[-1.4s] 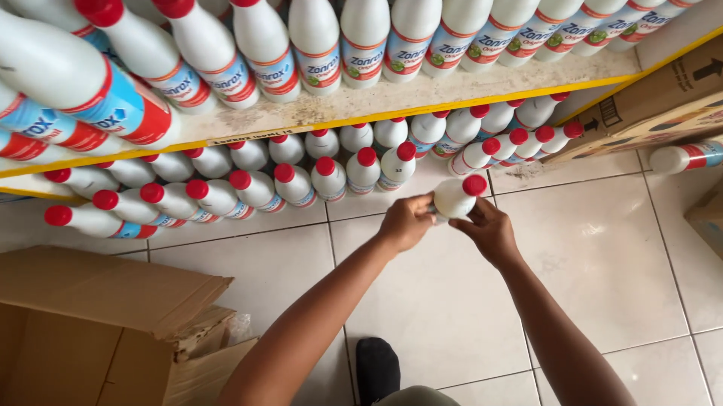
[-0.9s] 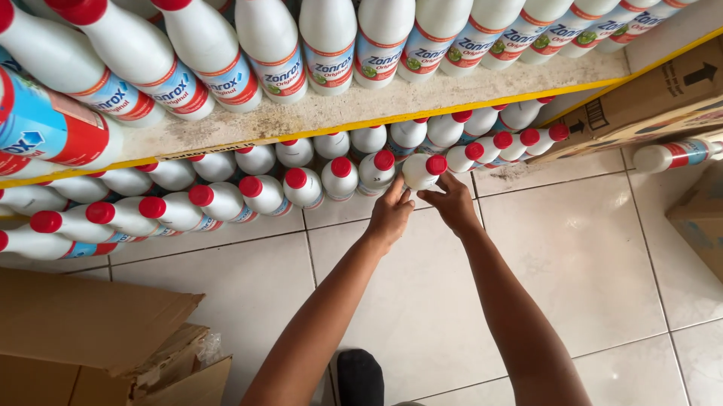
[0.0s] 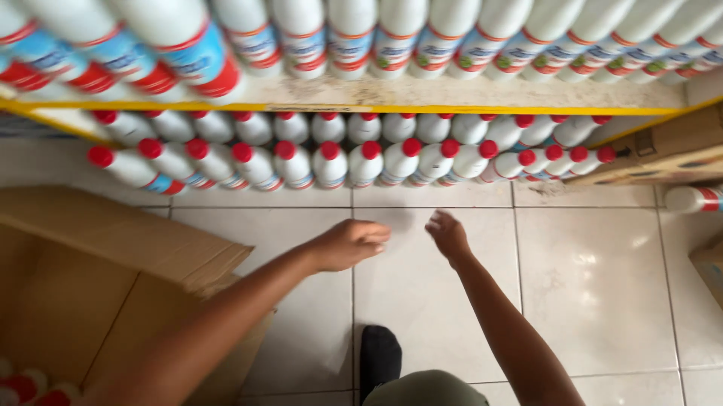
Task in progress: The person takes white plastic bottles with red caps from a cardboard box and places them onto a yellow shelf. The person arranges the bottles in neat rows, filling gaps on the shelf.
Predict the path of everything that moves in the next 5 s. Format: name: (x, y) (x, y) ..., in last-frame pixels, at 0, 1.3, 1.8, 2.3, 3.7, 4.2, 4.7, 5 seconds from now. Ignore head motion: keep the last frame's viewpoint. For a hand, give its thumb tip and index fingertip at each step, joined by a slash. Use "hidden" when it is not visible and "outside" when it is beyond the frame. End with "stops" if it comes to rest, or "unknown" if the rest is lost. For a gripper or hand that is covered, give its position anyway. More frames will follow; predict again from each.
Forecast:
white bottle with red cap: hidden outside outside outside (523, 205) (520, 210) (510, 211) (510, 207)
small white bottle with red cap: (507, 166) (507, 166) (507, 166) (507, 166) (507, 166) (507, 166) (550, 202) (566, 214)
left hand: (380, 249)/(387, 234) outside unknown
right hand: (425, 226)/(431, 214) outside outside outside/(140, 334) (510, 224)/(527, 205) (548, 211)/(560, 195) (550, 211)/(568, 198) (569, 226)/(591, 215)

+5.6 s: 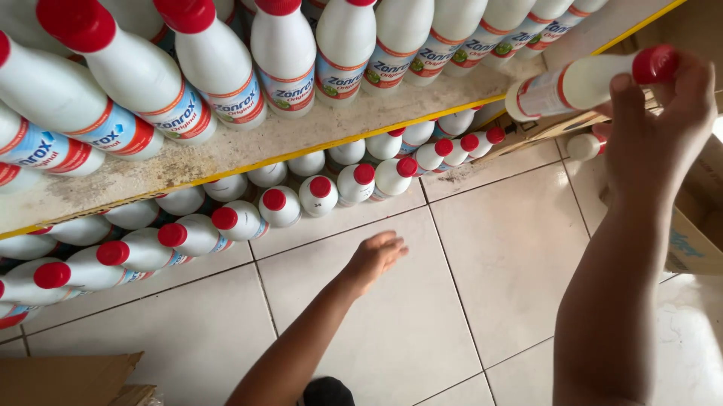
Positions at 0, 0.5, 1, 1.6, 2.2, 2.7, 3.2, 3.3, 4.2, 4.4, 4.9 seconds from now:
small white bottle with red cap: (576, 86) (590, 87) (609, 81) (611, 88) (611, 95) (617, 88) stops
small white bottle with red cap: (429, 157) (429, 157) (429, 157) (429, 157) (429, 157) (429, 157) (472, 189) (471, 187) (515, 248) (527, 251) (603, 118)
left hand: (397, 243)/(398, 234) (357, 265)/(365, 248) (438, 199)/(451, 199) (380, 201)/(400, 197) (512, 203)/(507, 191) (482, 206)/(483, 196) (437, 232)/(430, 222) (437, 234)/(429, 223) (482, 264)/(476, 239) (492, 268)/(486, 235) (545, 148)/(557, 108)
right hand: (625, 93)/(648, 75) (637, 58)/(664, 44) (593, 108)/(633, 82) (557, 128)/(576, 121) (543, 132)/(587, 119) (536, 150)/(594, 126) (439, 204)/(471, 185) (438, 197)/(472, 183) (504, 259)/(492, 233) (508, 265)/(499, 232) (560, 150)/(603, 107)

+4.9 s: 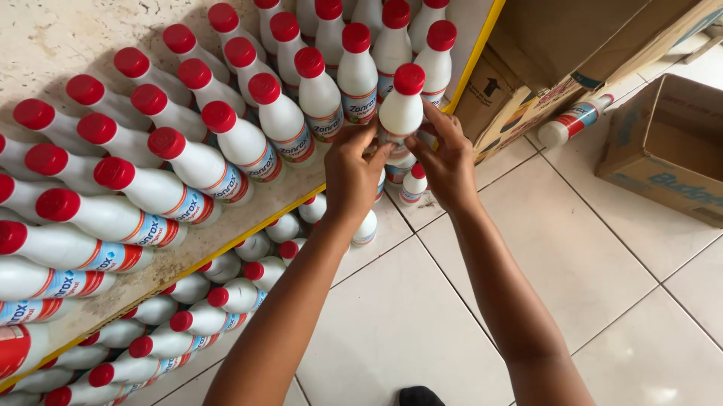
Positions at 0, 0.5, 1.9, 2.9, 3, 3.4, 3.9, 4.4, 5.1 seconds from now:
small white bottle with red cap: (400, 115) (379, 100) (394, 94) stops
small white bottle with red cap: (413, 184) hidden (407, 177) (413, 200) (406, 206) (367, 153) (355, 121) (351, 114) (352, 128)
left hand: (392, 147)/(382, 115) (375, 134)/(362, 113) (403, 210)/(390, 195) (395, 227)/(397, 207) (388, 234)/(390, 213) (350, 194)/(347, 168) (351, 166)/(343, 135) (356, 171)/(340, 133) (381, 210)/(369, 191)
right hand: (406, 144)/(420, 98) (385, 140)/(402, 98) (422, 197)/(422, 178) (416, 220)/(413, 210) (413, 226)/(407, 211) (375, 182)/(378, 148) (369, 147)/(375, 109) (368, 145)/(377, 119) (407, 188)/(408, 177)

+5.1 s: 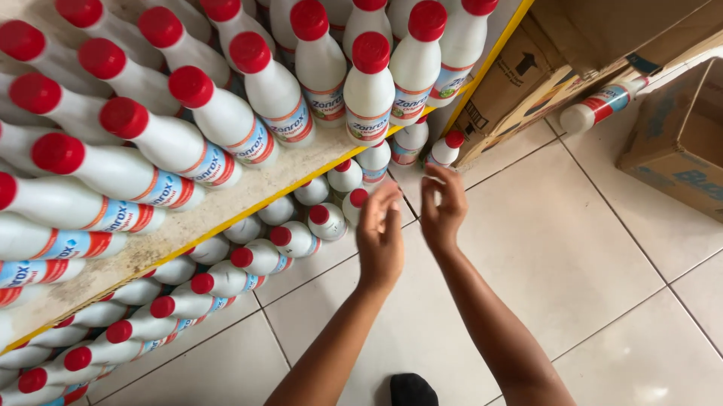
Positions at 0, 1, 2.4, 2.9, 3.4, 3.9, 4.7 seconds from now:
small white bottle with red cap: (444, 151) (445, 203) (347, 111) (333, 93) (392, 78) stops
left hand: (393, 205)/(380, 180) (413, 217)/(411, 199) (326, 154)/(306, 116) (316, 145)/(294, 112) (177, 319)/(165, 289) outside outside
right hand: (424, 179)/(426, 167) (435, 214)/(443, 197) (358, 152)/(361, 104) (337, 142)/(346, 105) (345, 149)/(367, 142) outside outside

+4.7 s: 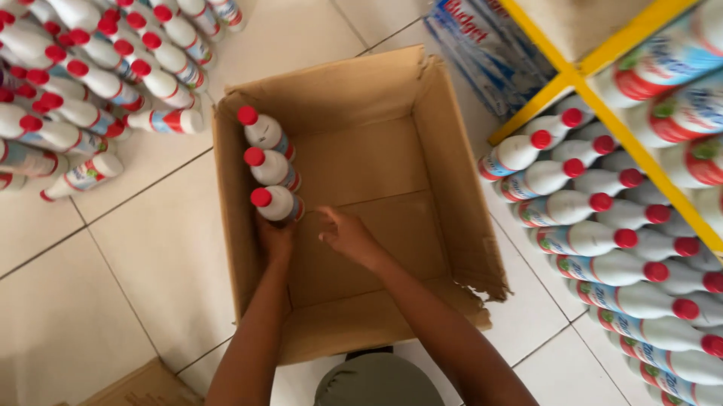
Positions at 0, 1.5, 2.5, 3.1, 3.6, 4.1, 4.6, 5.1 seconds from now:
white bottle with red cap: (278, 204) outside outside outside stops
white bottle with red cap: (273, 169) (273, 169) (273, 169) (273, 169) (273, 169) (273, 169) (267, 212) (273, 225)
left hand: (294, 217)/(258, 201) outside outside outside (578, 390)/(555, 363) (299, 236)/(289, 223) (274, 229)/(248, 212) (287, 239)/(262, 214)
right hand: (323, 233)/(320, 206) outside outside outside outside (353, 249)/(349, 233) (274, 227)/(275, 193) (292, 238)/(283, 205)

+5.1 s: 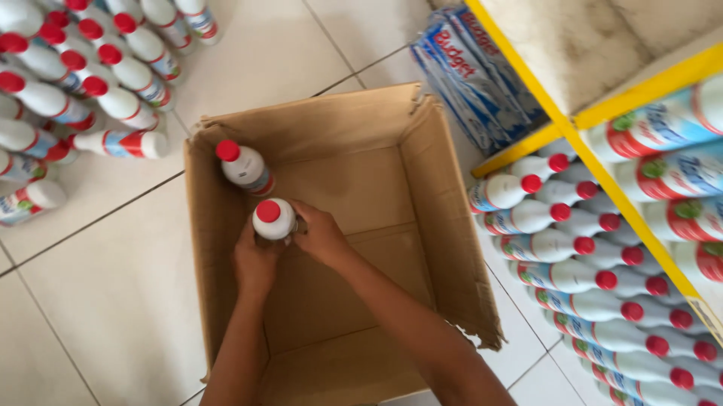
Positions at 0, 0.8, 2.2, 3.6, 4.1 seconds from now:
white bottle with red cap: (275, 220) outside outside hidden hidden
white bottle with red cap: (246, 169) (246, 169) (246, 169) (246, 169) (241, 189)
left hand: (286, 237)/(261, 209) outside outside (311, 243)/(287, 227) (266, 200)/(224, 182)
right hand: (292, 236)/(285, 200) outside outside (354, 279)/(352, 253) (268, 203)/(268, 169)

